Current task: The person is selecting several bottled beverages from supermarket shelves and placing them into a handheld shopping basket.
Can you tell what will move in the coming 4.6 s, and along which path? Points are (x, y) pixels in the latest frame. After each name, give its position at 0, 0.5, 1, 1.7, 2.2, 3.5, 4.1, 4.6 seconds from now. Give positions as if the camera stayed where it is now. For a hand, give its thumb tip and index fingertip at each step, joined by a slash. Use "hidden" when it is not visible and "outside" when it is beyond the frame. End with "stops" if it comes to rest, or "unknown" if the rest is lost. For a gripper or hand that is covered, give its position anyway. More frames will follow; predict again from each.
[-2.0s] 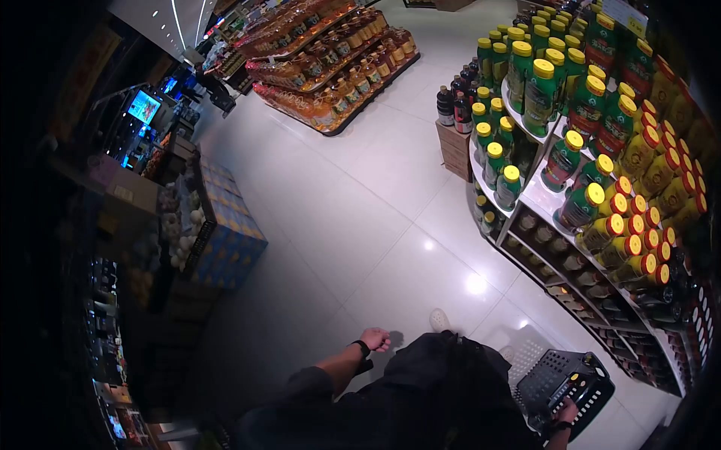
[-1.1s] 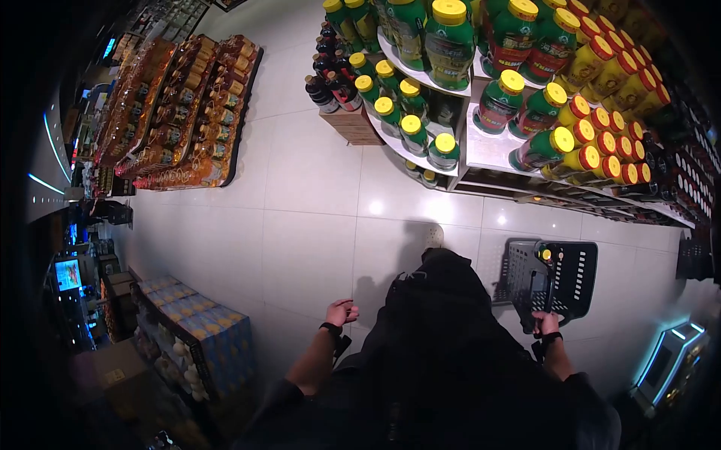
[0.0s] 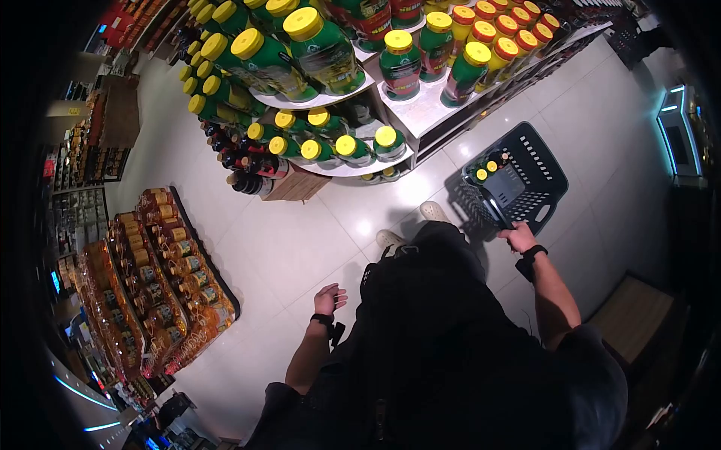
green bottle with red label and yellow cap: (482, 178) (482, 178) (482, 178) (497, 184) (509, 190) (495, 233) (467, 235) (462, 180)
left hand: (335, 286)/(337, 282) (347, 269)/(349, 264) (371, 261)/(368, 262) (394, 287)/(386, 291) (433, 248)/(423, 251) (466, 276)/(465, 243) (455, 313)/(455, 282) (461, 257)/(438, 211)
right hand: (499, 231)/(506, 235) (490, 225)/(491, 228) (507, 167)/(508, 167) (485, 159)/(480, 166) (517, 179)/(521, 191) (545, 257)/(548, 266) (476, 254)/(498, 231) (482, 196)/(496, 167)

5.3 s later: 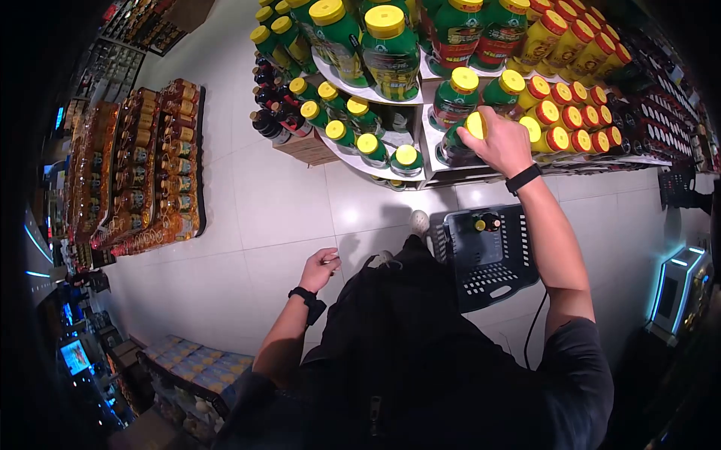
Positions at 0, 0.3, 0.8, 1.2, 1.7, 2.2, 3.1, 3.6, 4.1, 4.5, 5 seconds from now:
dark plastic shopping basket: (491, 256) (491, 256) (491, 256) (493, 252) (483, 255) (448, 255) (362, 221) (316, 200) (304, 197) (233, 151) (246, 130)
left hand: (338, 257)/(337, 248) (330, 282)/(329, 274) (321, 297)/(321, 292) (291, 311)/(293, 305) (292, 357)/(297, 355) (244, 292)/(250, 291) (195, 186)/(200, 184) (171, 167)/(175, 167) (171, 125)/(175, 124) (180, 91)/(183, 91) (208, 51)/(211, 52)
right hand: (463, 127)/(483, 116) (458, 132)/(477, 119) (481, 144)/(502, 125) (434, 281)/(447, 283) (423, 299)/(425, 304) (369, 290)/(377, 293) (264, 232)/(274, 237) (230, 203)/(238, 208) (234, 211)/(236, 218) (185, 116)/(188, 118) (195, 118)/(200, 120)

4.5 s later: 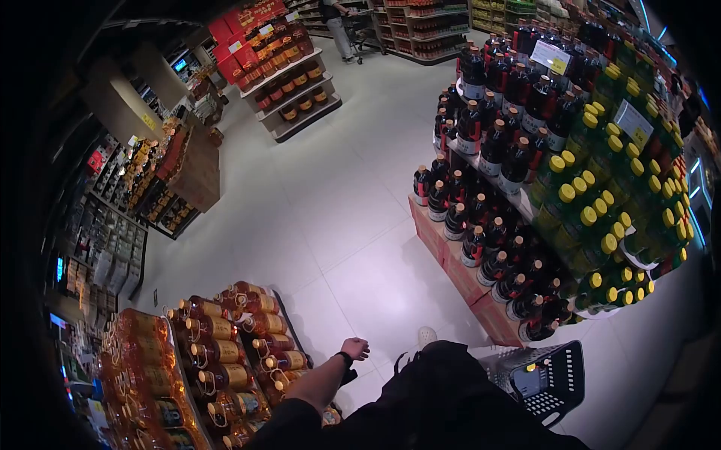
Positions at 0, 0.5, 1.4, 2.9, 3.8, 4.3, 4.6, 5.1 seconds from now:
dark plastic shopping basket: (543, 385) (521, 346) (501, 306) (480, 339) stops
green bottle with yellow label and yellow cap: (530, 369) (530, 369) (530, 369) (501, 327) (505, 241) (471, 191) (486, 187) (517, 181)
left hand: (367, 342)/(369, 340) (387, 266)/(390, 267) (427, 230)/(435, 232) (468, 282)/(472, 286) (476, 184)/(488, 183) (449, 147)/(456, 159) (466, 143)/(468, 159) (491, 139)/(498, 154)
right hand: (487, 386)/(492, 385) (481, 380)/(485, 379) (462, 298)/(462, 306) (506, 324)/(503, 333) (519, 240)/(518, 241) (493, 160)/(484, 167) (491, 147)/(503, 147) (540, 137)/(540, 153)

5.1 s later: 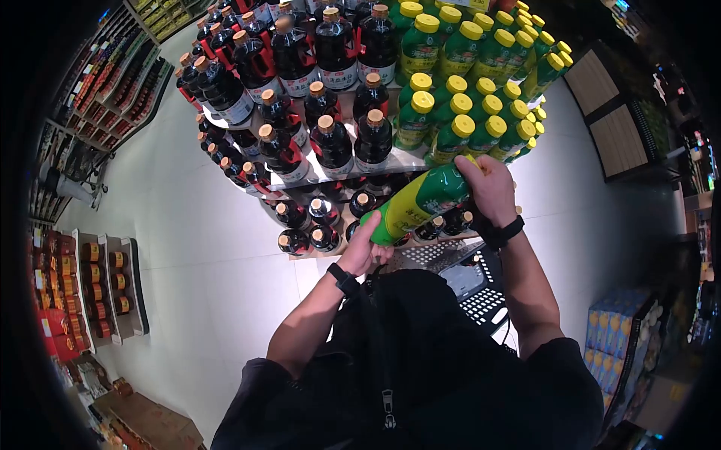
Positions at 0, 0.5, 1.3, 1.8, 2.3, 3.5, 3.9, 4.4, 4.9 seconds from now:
dark plastic shopping basket: (471, 290) (471, 290) (471, 290) (471, 290) (471, 290) (477, 303) (469, 314) (436, 329) (397, 331)
green bottle with yellow label and yellow cap: (421, 201) (425, 192) (421, 144) (418, 149) (420, 136) stops
left hand: (375, 211)/(395, 213) (380, 205)/(398, 206) (338, 254)/(345, 245) (343, 265)/(348, 255) (348, 282)/(354, 274) (329, 421)/(331, 416) (305, 429)/(307, 425) (257, 425)/(258, 421) (216, 393)/(222, 392)
right hand: (460, 160)/(471, 179) (450, 152)/(459, 154) (410, 133)/(430, 122) (404, 140)/(427, 131) (457, 183)/(470, 176) (449, 362)/(453, 363) (426, 378)/(429, 378) (372, 384)/(373, 386) (316, 367)/(320, 371)

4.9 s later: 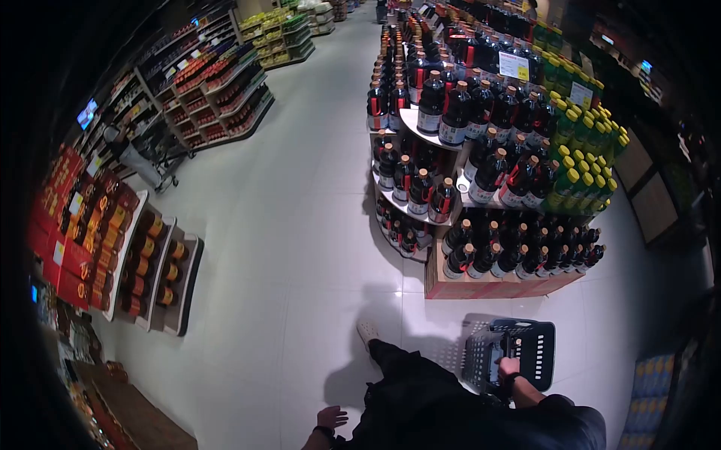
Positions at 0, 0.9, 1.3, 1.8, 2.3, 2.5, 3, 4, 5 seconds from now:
dark plastic shopping basket: (520, 355) (467, 310) (427, 288) (378, 238) (378, 218) (384, 220) (379, 240) (357, 243) (383, 261)
large dark soy sauce bottle: (513, 343) (513, 343) (513, 343) (513, 343) (513, 343) (513, 343) (513, 343) (513, 343) (434, 283)
left hand: (333, 404)/(340, 405) (282, 255)/(284, 260) (266, 219)/(269, 219) (267, 172)/(268, 177) (292, 144)/(292, 148) (314, 128)/(313, 132) (329, 115)/(329, 118) (348, 135)/(361, 136) (379, 177)/(387, 189)
right hand: (497, 359)/(498, 364) (433, 317)/(437, 324) (410, 292)/(411, 299) (367, 231)/(366, 237) (349, 200)/(352, 206) (354, 201)/(356, 209) (349, 228)/(348, 234) (351, 228)/(351, 231) (423, 277)/(420, 284)

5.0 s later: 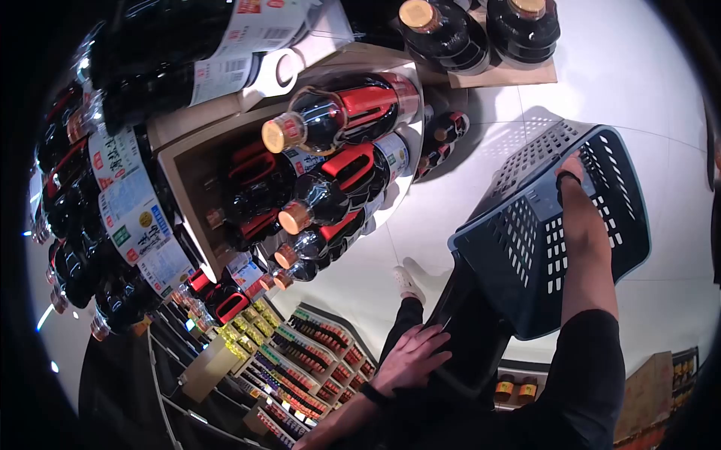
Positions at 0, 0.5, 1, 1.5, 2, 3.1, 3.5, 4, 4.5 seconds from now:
large dark soy sauce bottle: (561, 212) (562, 219) (504, 393) outside (220, 443) (226, 427) (217, 413) (187, 386) (180, 378)
left hand: (426, 369)/(449, 351) (413, 397)/(435, 376) (357, 432)/(342, 419) (304, 428)/(283, 409) (235, 410)/(237, 405) (242, 404)/(249, 410) (238, 390)/(239, 384) (217, 359)/(214, 346) (207, 357)/(208, 328)
right hand: (564, 152)/(573, 153) (569, 214)/(576, 219) (520, 386)/(546, 362) outside outside/(195, 446) (182, 411)/(187, 412) (183, 407)/(183, 408) (166, 369)/(158, 363) (160, 361)/(152, 351)

